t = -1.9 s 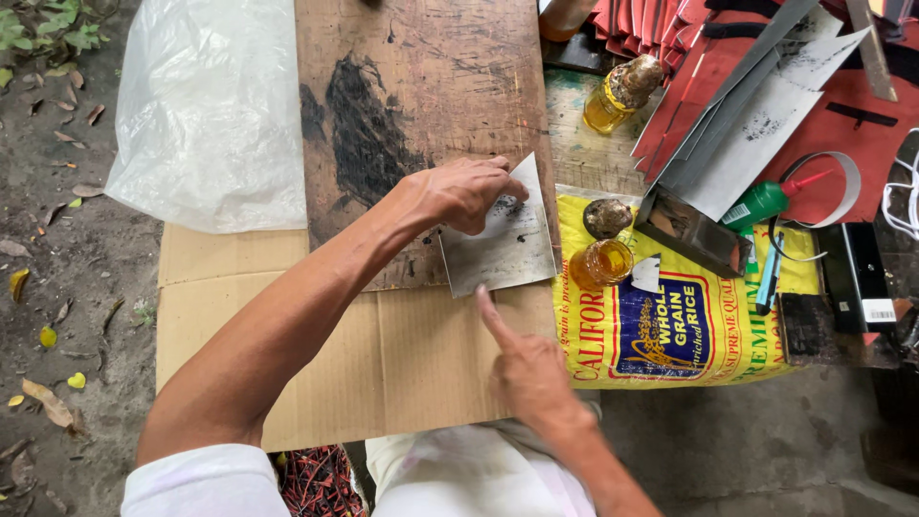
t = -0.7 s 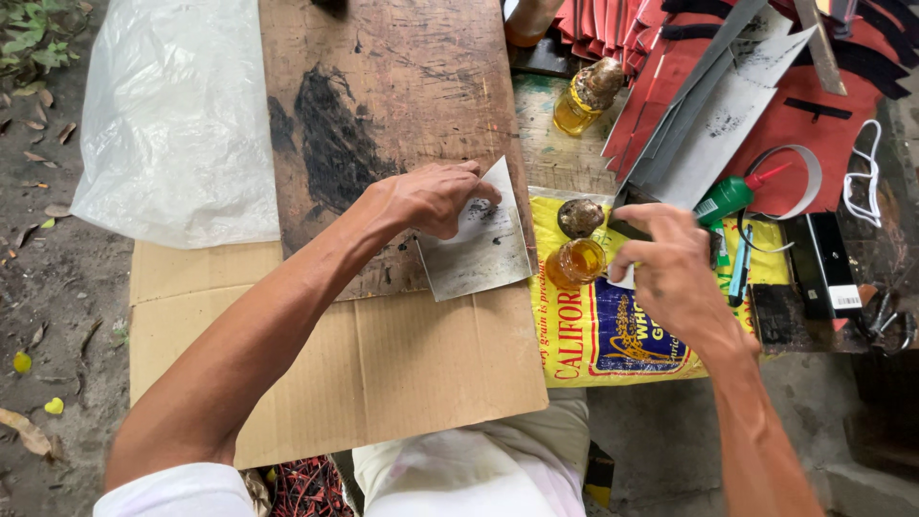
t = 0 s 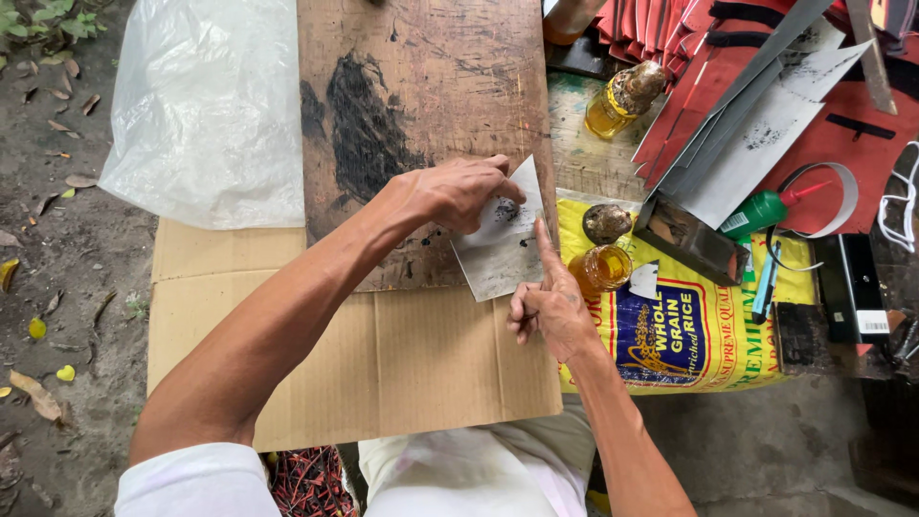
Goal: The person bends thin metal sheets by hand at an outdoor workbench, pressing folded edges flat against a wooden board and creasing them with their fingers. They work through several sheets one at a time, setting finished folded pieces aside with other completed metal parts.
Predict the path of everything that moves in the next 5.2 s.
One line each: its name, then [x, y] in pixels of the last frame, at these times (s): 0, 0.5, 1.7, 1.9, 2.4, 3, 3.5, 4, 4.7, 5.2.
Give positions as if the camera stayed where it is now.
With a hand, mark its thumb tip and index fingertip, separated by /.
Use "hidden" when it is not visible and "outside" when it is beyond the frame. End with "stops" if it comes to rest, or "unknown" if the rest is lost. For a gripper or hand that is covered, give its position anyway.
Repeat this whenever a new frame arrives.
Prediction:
right hand: [521, 299]/[545, 226] [476, 329]/[463, 245] [511, 313]/[503, 236] [533, 302]/[533, 224] [542, 300]/[545, 221] [494, 311]/[484, 232] [473, 325]/[440, 250] [519, 319]/[506, 240] [555, 350]/[558, 268] [485, 374]/[468, 293]

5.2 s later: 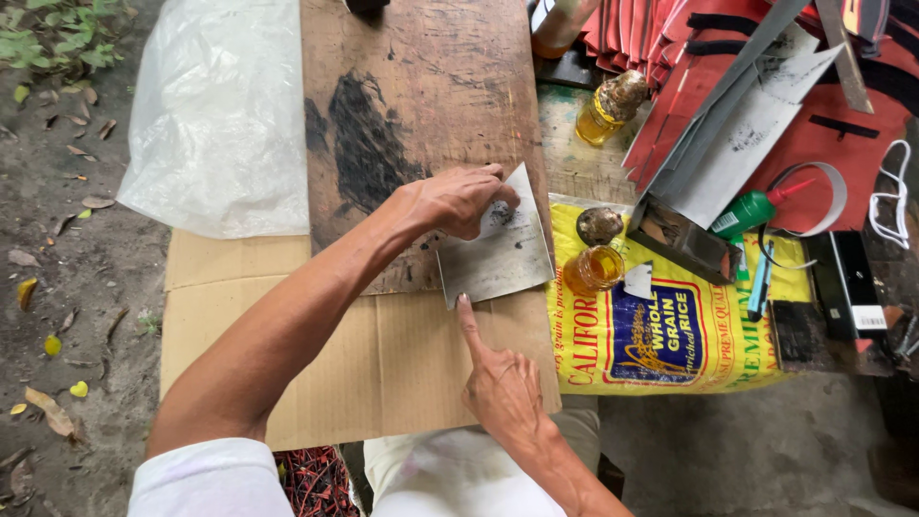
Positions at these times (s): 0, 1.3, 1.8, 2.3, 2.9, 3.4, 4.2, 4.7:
small pointed grey sheet: [498, 247] outside outside stops
rectangular grey sheet with a small smudge: [732, 151] [732, 151] [732, 151] [732, 151] [732, 151] [748, 132] [570, 149] [504, 186]
curled grey sheets with black curved marks: hidden hidden hidden hidden hidden hidden [550, 73] [496, 125]
left hand: [463, 219]/[514, 207] outside outside [358, 26]/outside [695, 119]/[687, 111] [707, 141]/[702, 107] [497, 96]/[506, 105] [441, 158]/[451, 135]
right hand: [486, 378]/[468, 298] [558, 354]/[561, 296] unknown

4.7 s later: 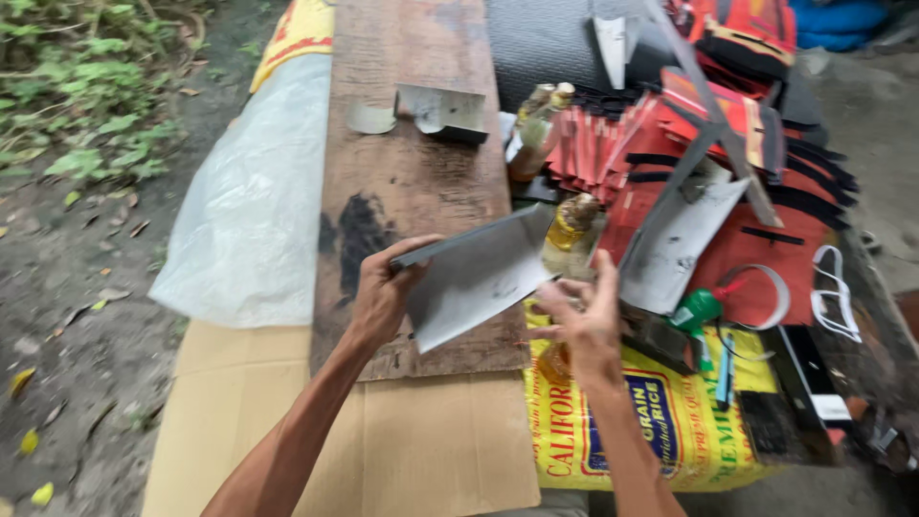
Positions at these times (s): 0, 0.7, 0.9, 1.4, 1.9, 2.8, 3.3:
rectangular grey sheet with a small smudge: [481, 284] [492, 301] [505, 294] [711, 237] [662, 247] stops
curled grey sheets with black curved marks: [474, 237] [489, 245] [479, 233] [427, 272] [453, 278] [579, 11] [551, 23]
left hand: [429, 262]/[438, 244] [429, 251]/[442, 254] [421, 243]/[432, 241] [387, 247]/[359, 239] [396, 276]/[402, 271] [565, 67]/outside [551, 70]/[520, 2]
right hand: [563, 292]/[604, 255] [552, 322]/[614, 262] [581, 324]/[631, 271] [748, 290]/[807, 290] [750, 265]/[828, 234] [635, 84]/[658, 19] [636, 77]/[612, 23]

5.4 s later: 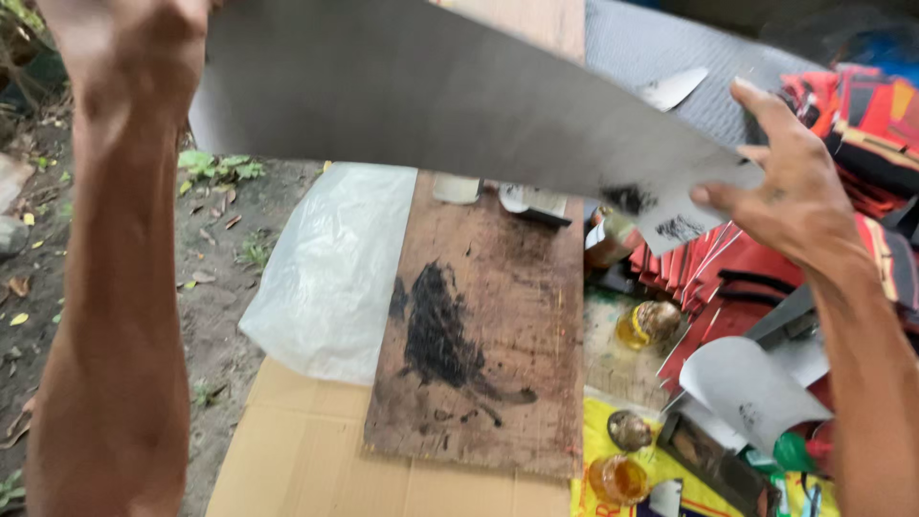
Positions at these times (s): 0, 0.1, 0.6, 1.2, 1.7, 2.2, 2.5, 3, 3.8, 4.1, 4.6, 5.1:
curled grey sheets with black curved marks: hidden [215, 49] [330, 217] [333, 214] [340, 207] [346, 194] [346, 195] [366, 160] [548, 114] [630, 93] [578, 257] [532, 402]
long grey strip with black smudges: [459, 108] [480, 201] [513, 311] [524, 312] [533, 311] [543, 308] [544, 307] [569, 287] [803, 98] [720, 119] [701, 159] [701, 159]
right hand: [694, 195]/[753, 81] [702, 252]/[740, 160] [675, 325]/[721, 288] [699, 327]/[734, 294] [714, 324]/[754, 296] [733, 325]/[774, 297] [735, 323]/[775, 295] [777, 316]/[829, 286] outside [766, 184]/[819, 174] [739, 261]/[810, 223] [600, 396]/[663, 362]

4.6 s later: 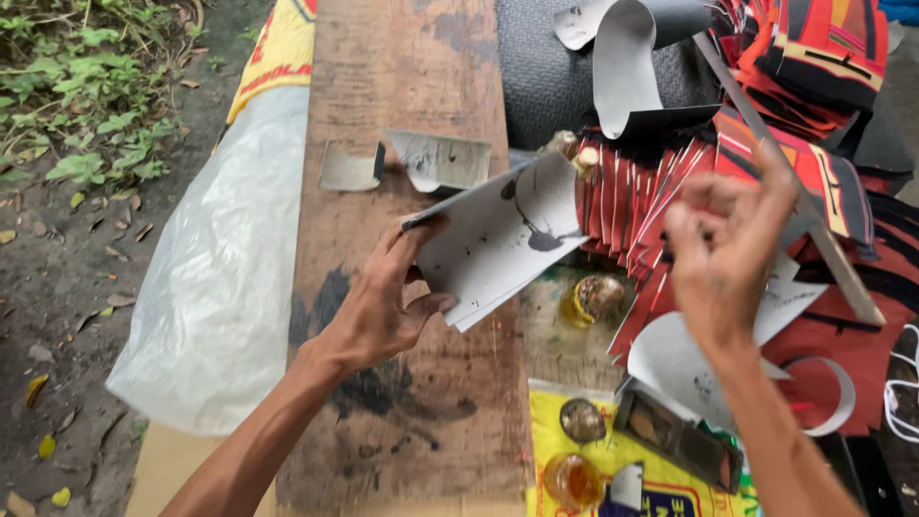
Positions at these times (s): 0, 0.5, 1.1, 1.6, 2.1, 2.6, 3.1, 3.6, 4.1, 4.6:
curled grey sheets with black curved marks: [500, 238] [480, 388] [506, 364] [516, 361] [536, 375] [630, 390] [681, 326] [678, 367] [674, 413] [674, 413]
notched grey sheet with a black corner: hidden hidden hidden hidden hidden hidden [912, 477] [731, 459] [479, 408] [479, 433]
left hand: [446, 301]/[446, 223] [400, 427]/[404, 409] [396, 409]/[406, 421] [423, 361]/[444, 375] [459, 369]/[472, 354] [570, 383]/[610, 381] [652, 294]/[668, 284] [644, 477]/[665, 439] [429, 472]/[442, 380] [411, 473]/[453, 405]
right hand: [680, 218]/[753, 165] [545, 389]/[609, 343] [579, 400]/[612, 361] [617, 390]/[617, 357] [627, 405]/[657, 362] [720, 438]/[739, 396] outside [831, 479]/[915, 460] [661, 499]/[649, 466] [610, 499]/[585, 465]

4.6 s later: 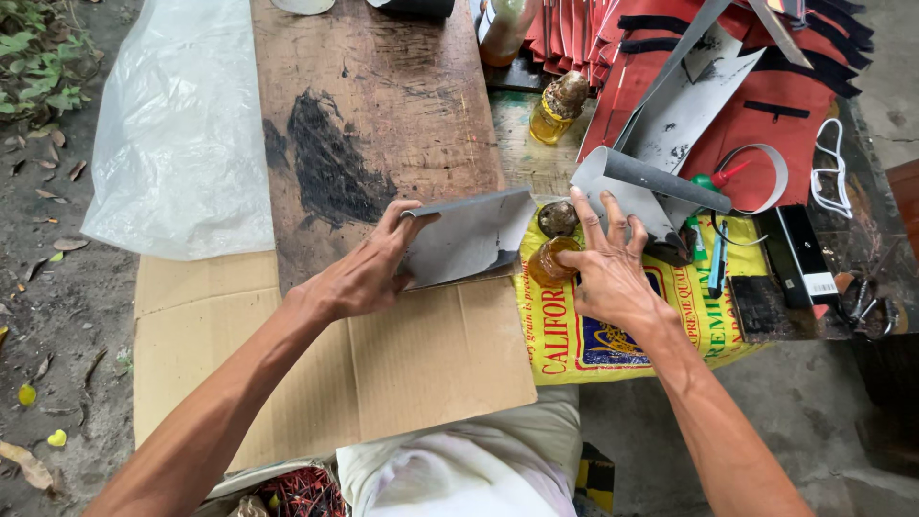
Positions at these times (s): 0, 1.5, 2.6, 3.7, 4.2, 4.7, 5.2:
notched grey sheet with a black corner: [462, 237] [466, 245] [461, 241] [462, 241] [464, 240] [404, 174] [441, 249]
left hand: [402, 284]/[434, 212] [395, 287]/[424, 234] [380, 269]/[432, 215] [379, 275]/[427, 218] [426, 211]/[432, 216] [375, 200]/[366, 192] [387, 265]/[384, 228]
right hand: [584, 293]/[561, 269] [491, 342]/[515, 271] [446, 362]/[428, 280] [519, 338]/[508, 266] [435, 363]/[404, 287] [487, 317]/[516, 260] [485, 250]/[525, 206]

